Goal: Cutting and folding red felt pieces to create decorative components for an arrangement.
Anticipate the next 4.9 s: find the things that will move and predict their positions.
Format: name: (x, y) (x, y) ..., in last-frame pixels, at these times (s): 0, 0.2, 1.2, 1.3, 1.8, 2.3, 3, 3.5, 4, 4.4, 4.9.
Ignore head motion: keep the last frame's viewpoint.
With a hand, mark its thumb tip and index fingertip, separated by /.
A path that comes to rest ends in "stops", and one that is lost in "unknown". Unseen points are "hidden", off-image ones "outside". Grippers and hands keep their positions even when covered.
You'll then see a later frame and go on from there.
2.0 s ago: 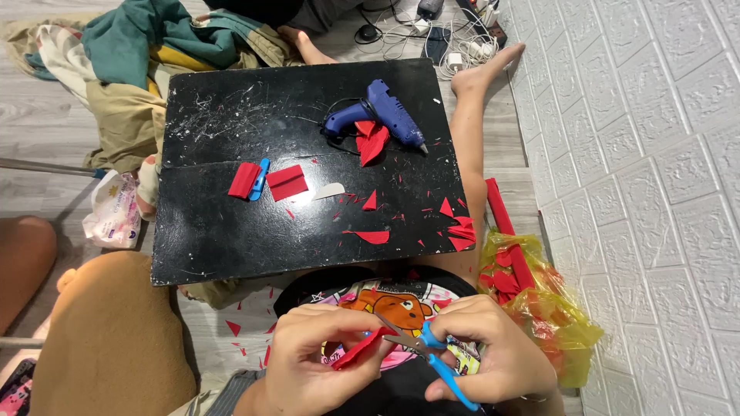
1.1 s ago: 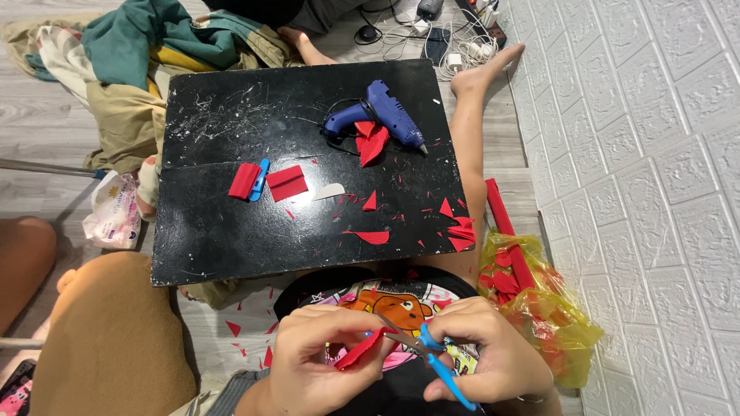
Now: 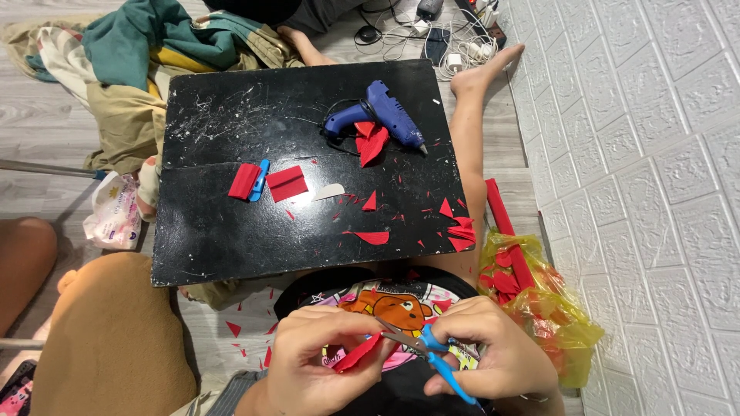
blue-handled scissors: (429, 351) (429, 351) (514, 368) (524, 368) (594, 370) (660, 372) (428, 362) stops
red felt petal: (357, 352) (357, 352) (364, 358) (365, 360) (372, 348) (380, 335) (374, 349) stops
left hand: (388, 353)/(384, 333) (388, 350)/(382, 334) (376, 348)/(393, 354) (375, 352)/(396, 357) (385, 348)/(400, 345) (383, 340)/(402, 322) (398, 356)/(398, 341) stops
right hand: (427, 399)/(449, 366) (426, 394)/(451, 364) (484, 397)/(496, 391) unknown

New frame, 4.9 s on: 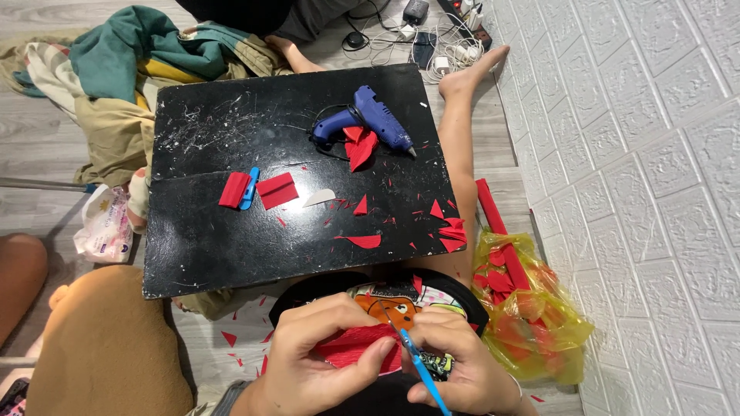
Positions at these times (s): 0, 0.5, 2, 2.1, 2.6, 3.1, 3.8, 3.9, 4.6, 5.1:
red felt petal: (358, 347) (356, 345) (359, 349) (358, 349) (364, 364) (365, 368) stops
left hand: (384, 352)/(381, 339) (383, 349)/(377, 335) (383, 353)/(377, 339) (382, 353)/(375, 339) (384, 361)/(384, 352) (390, 366)/(389, 354) (387, 362)/(391, 353) (385, 361)/(391, 351) (379, 357)/(383, 356) (373, 357)/(377, 355)
right hand: (405, 400)/(416, 369) (402, 396)/(416, 372) (407, 391)/(425, 378) (408, 390)/(425, 376) (425, 412)/(431, 380) (419, 415)/(431, 381) (414, 413)/(428, 378) (414, 411)/(427, 380) stops

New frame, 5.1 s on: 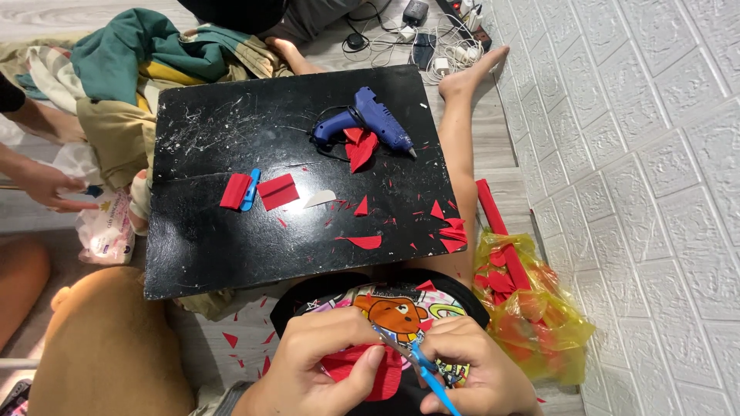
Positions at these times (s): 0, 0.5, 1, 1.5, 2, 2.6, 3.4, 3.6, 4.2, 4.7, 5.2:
blue-handled scissors: (419, 364) (418, 364) (419, 369) (418, 370) (434, 363) (401, 235) (409, 228) (411, 227) (410, 227) (408, 223) (409, 220)
red felt petal: (362, 370) (361, 370) (358, 371) (356, 374) (357, 379) (305, 185) (368, 154) (368, 149) stops
red felt rectangle: (277, 192) (277, 192) (277, 192) (277, 192) (277, 192) (277, 192) (277, 192) (277, 192) (277, 192) (295, 192) (287, 190)
left hand: (375, 358)/(379, 357) (370, 358)/(376, 360) (368, 359)/(376, 356) (365, 362)/(371, 357) (363, 365)/(368, 365) (309, 191)/(288, 175) (372, 176)/(360, 158) (361, 167)/(363, 155) (365, 153)/(366, 145) (295, 179)/(297, 171) (283, 186)/(274, 181)
right hand: (417, 414)/(431, 385) (417, 411)/(433, 383) (419, 413)/(436, 386) (418, 410)/(438, 390) (425, 380)/(437, 377) (408, 251)/(416, 243) (410, 239)/(416, 240) (411, 239)/(417, 241) (412, 238)/(417, 240) (415, 232)/(416, 230) (415, 229)/(416, 227)

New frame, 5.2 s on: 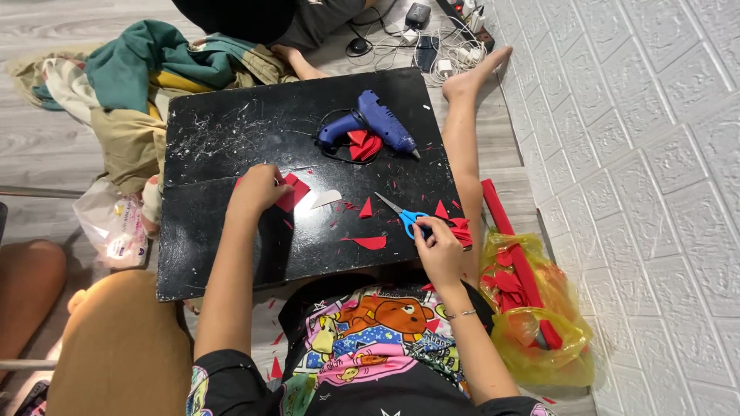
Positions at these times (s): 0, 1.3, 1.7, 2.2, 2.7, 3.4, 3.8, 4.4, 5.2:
red felt rectangle: (290, 192) (319, 218) (398, 250) (415, 302) (417, 278) (383, 305) (408, 338) (408, 332) (405, 317)
white half-petal paper template: (327, 198) (367, 172) (453, 242) (472, 286) (477, 281) (471, 242) (445, 298) (438, 291) (469, 313)
left hand: (287, 188)/(278, 184) (319, 222)/(317, 210) (384, 262)/(390, 245) (406, 303)/(415, 277) (402, 296)/(400, 256) (381, 317)/(380, 293) (398, 354)/(391, 333) (389, 344)/(388, 326) (391, 343)/(390, 320)
right hand: (417, 227)/(417, 225) (365, 183)/(360, 173) (438, 246)/(443, 241) (448, 293)/(459, 282) (455, 280)/(471, 271) (456, 258)/(433, 274) (407, 347)/(412, 327) (406, 341)/(413, 327) (382, 348)/(418, 305)

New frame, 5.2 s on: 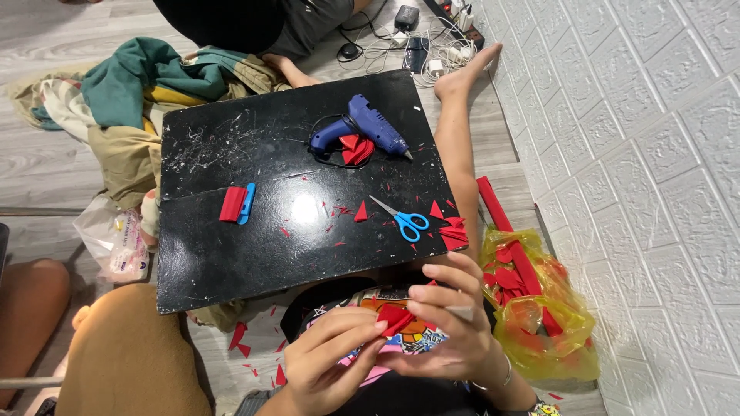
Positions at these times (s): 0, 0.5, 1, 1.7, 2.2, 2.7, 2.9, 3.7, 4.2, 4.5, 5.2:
red felt rectangle: (395, 319) (387, 313) (385, 313) (391, 343) (374, 346) (377, 303) (370, 294) (381, 301) (382, 299) (395, 306) (393, 325)
white half-petal paper template: (459, 312) (435, 315) (437, 307) (424, 303) (406, 309) (457, 247) (482, 281) (370, 315) (371, 313) (397, 315) (393, 331)
left hand: (384, 345)/(381, 323) (381, 332)/(367, 306) (377, 331)/(373, 315) (377, 346)/(377, 339) (391, 351)/(389, 331) (355, 319)/(353, 310) (349, 309)/(344, 304) (341, 320)/(359, 295) (374, 333)/(365, 306) (373, 329)/(368, 310) (384, 346)/(382, 327)
right hand: (375, 351)/(407, 306) (368, 325)/(390, 294) (362, 351)/(389, 293) (387, 347)/(389, 331) (385, 342)/(383, 333) (444, 284)/(427, 273) (464, 287)/(477, 294) (386, 317)/(377, 316) (388, 322)/(379, 311) (411, 325)/(424, 273) (405, 334)/(415, 321)

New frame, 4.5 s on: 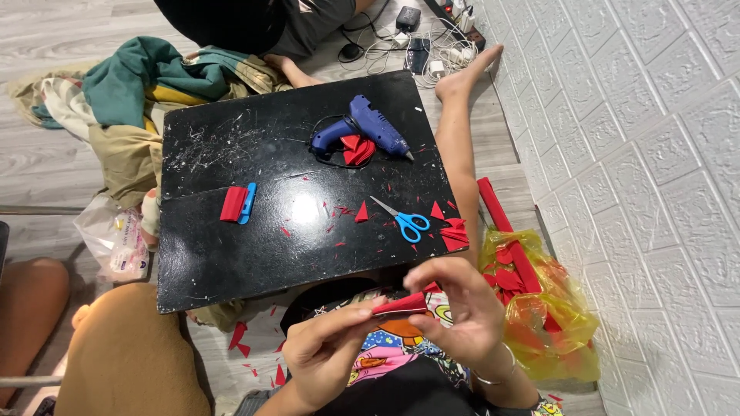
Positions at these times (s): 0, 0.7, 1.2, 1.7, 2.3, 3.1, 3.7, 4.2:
red felt rectangle: (395, 305) (393, 324) (397, 325) (396, 326) (402, 327) (401, 326) (390, 326) (402, 326)
white half-petal paper template: (397, 314) (393, 330) (395, 332) (396, 332) (402, 332) (401, 331) (390, 329) hidden
left hand: (373, 328)/(368, 309) (383, 345)/(382, 326) (383, 349)/(383, 324) (382, 347)/(385, 332) (375, 347)/(376, 331) (375, 353)/(379, 335) (378, 343)/(380, 318) (383, 333)/(386, 318)
right hand: (411, 324)/(424, 272) (405, 333)/(415, 320) (400, 338)/(413, 318) (399, 341)/(413, 324) (411, 340)/(417, 321) (413, 336)/(419, 309) (400, 335)/(399, 321) (403, 342)/(405, 317)

